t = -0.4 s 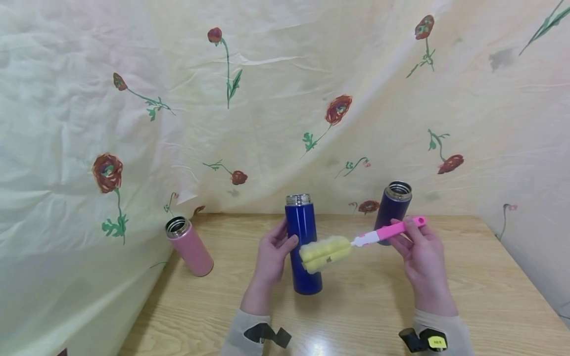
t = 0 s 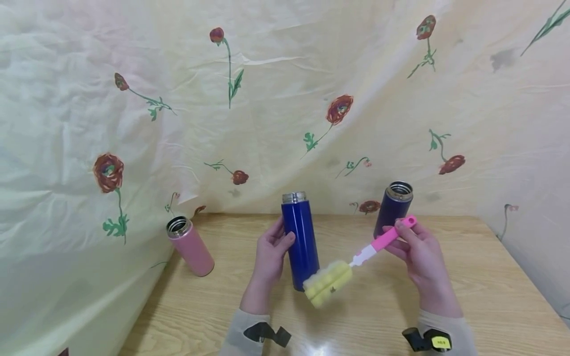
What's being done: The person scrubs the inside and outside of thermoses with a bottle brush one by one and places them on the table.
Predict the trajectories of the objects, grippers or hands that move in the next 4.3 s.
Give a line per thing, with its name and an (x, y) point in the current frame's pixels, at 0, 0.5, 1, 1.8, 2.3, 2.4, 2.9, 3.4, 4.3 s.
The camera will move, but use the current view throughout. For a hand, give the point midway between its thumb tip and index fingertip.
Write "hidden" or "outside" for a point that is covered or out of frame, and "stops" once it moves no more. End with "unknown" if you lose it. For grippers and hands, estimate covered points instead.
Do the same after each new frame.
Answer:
pink-handled yellow sponge bottle brush: (363, 256) (371, 240) (380, 221) (380, 222) (377, 224) (375, 226) (374, 226) (371, 227) (369, 239)
tall glossy blue thermos: (301, 243) (308, 249) (312, 256) (308, 253) (309, 254) (309, 253) (310, 254) (308, 251) (306, 248)
left hand: (302, 222) (309, 228) (317, 235) (317, 233) (314, 232) (313, 232) (313, 230) (310, 228) (307, 226)
right hand: (405, 223) (422, 219) (441, 221) (442, 220) (433, 221) (430, 220) (428, 219) (427, 221) (421, 221)

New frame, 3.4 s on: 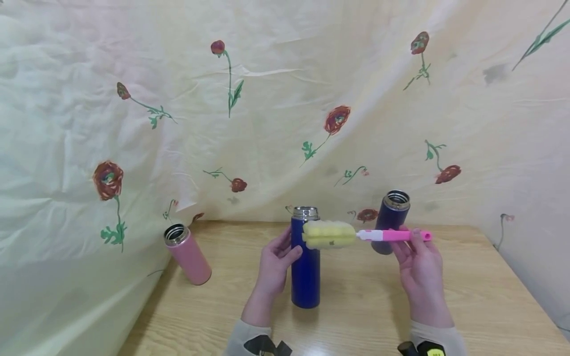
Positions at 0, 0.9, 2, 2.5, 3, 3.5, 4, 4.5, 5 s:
pink-handled yellow sponge bottle brush: (369, 235) (366, 247) (363, 262) (375, 232) (369, 231) (371, 231) (374, 228) (366, 232) (360, 242)
right hand: (424, 229) (418, 229) (408, 233) (435, 229) (430, 230) (431, 231) (433, 231) (424, 228) (415, 228)

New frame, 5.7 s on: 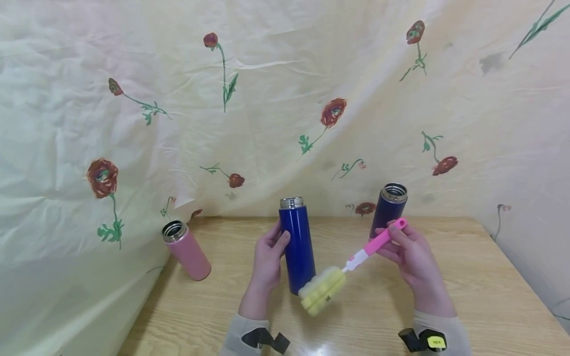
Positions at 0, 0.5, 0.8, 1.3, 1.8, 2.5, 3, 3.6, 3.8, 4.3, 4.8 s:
pink-handled yellow sponge bottle brush: (355, 261) (359, 252) (365, 237) (369, 229) (373, 225) (371, 225) (374, 222) (362, 235) (360, 245) (359, 258) (360, 256)
tall glossy blue thermos: (297, 246) (300, 248) (304, 250) (308, 254) (311, 255) (313, 256) (310, 256) (303, 249) (301, 247) stops
left hand: (297, 224) (300, 224) (303, 226) (316, 236) (316, 234) (317, 234) (315, 234) (301, 227) stops
right hand: (398, 227) (406, 223) (419, 220) (428, 224) (435, 226) (434, 225) (436, 223) (416, 220) (410, 222) (400, 225) (405, 224)

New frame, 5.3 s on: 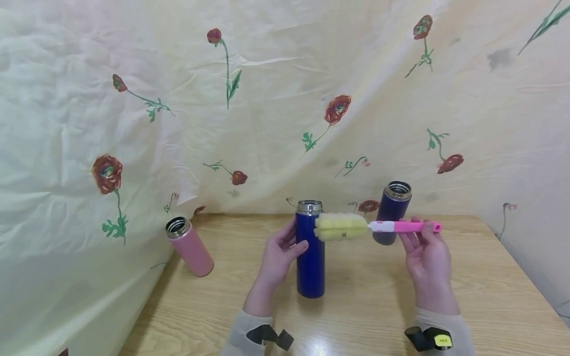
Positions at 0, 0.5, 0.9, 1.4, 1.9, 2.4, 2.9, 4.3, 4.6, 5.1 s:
pink-handled yellow sponge bottle brush: (379, 226) (375, 223) (377, 223) (380, 222) (365, 237) (363, 254) (354, 267) stops
tall glossy blue thermos: (310, 250) (309, 253) (309, 251) (310, 251) (302, 247) (297, 232) (293, 225) (290, 230) (282, 234) (254, 229)
left hand: (313, 228) (318, 233) (317, 231) (317, 231) (303, 224) (296, 210) (290, 205) (286, 211) (282, 217) (258, 218)
right hand: (437, 222) (436, 223) (439, 222) (441, 223) (421, 223) (414, 233) (403, 246) (404, 250) stops

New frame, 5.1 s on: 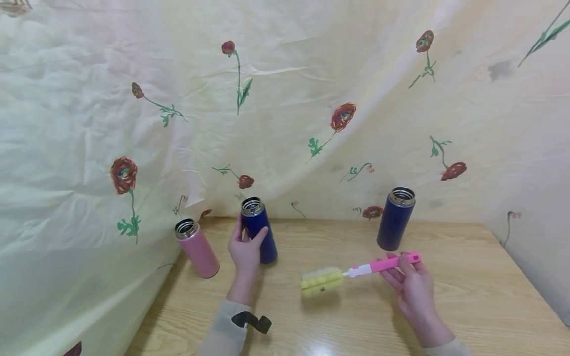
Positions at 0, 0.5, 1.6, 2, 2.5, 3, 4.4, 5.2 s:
pink-handled yellow sponge bottle brush: (360, 271) (361, 270) (378, 259) (405, 227) (458, 175) hidden (418, 178) (391, 217)
tall glossy blue thermos: (260, 231) (237, 227) stops
dark navy thermos: (395, 220) (395, 220) (395, 220) (395, 220) (395, 220) (395, 220) (396, 220) (376, 231)
left hand: (264, 221) (241, 218) (242, 219) (290, 213) (356, 212) (398, 216) (400, 213) (382, 232)
right hand: (411, 254) (413, 254) (433, 244) (469, 208) (543, 145) unknown

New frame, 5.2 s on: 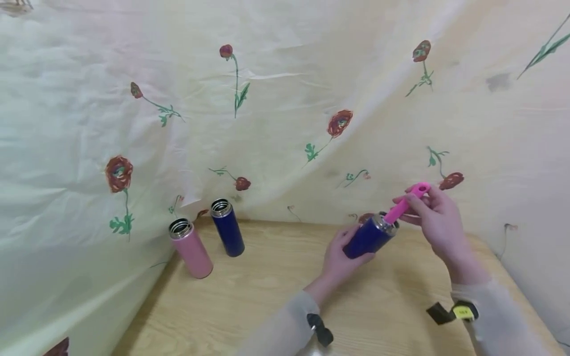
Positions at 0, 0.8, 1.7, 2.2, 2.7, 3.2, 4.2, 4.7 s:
pink-handled yellow sponge bottle brush: (384, 223) (347, 243) (383, 245) (395, 255) (368, 255) (340, 254) (371, 247) (390, 243)
dark navy thermos: (370, 237) (327, 250) (318, 252) (312, 260) (311, 259) (322, 259) (317, 256) (307, 249)
left hand: (376, 238) (336, 253) (325, 254) (322, 262) (320, 261) (327, 261) (322, 257) (316, 252)
right hand: (414, 194) (381, 227) (439, 232) (459, 251) (424, 256) (366, 241) (429, 233) (454, 230)

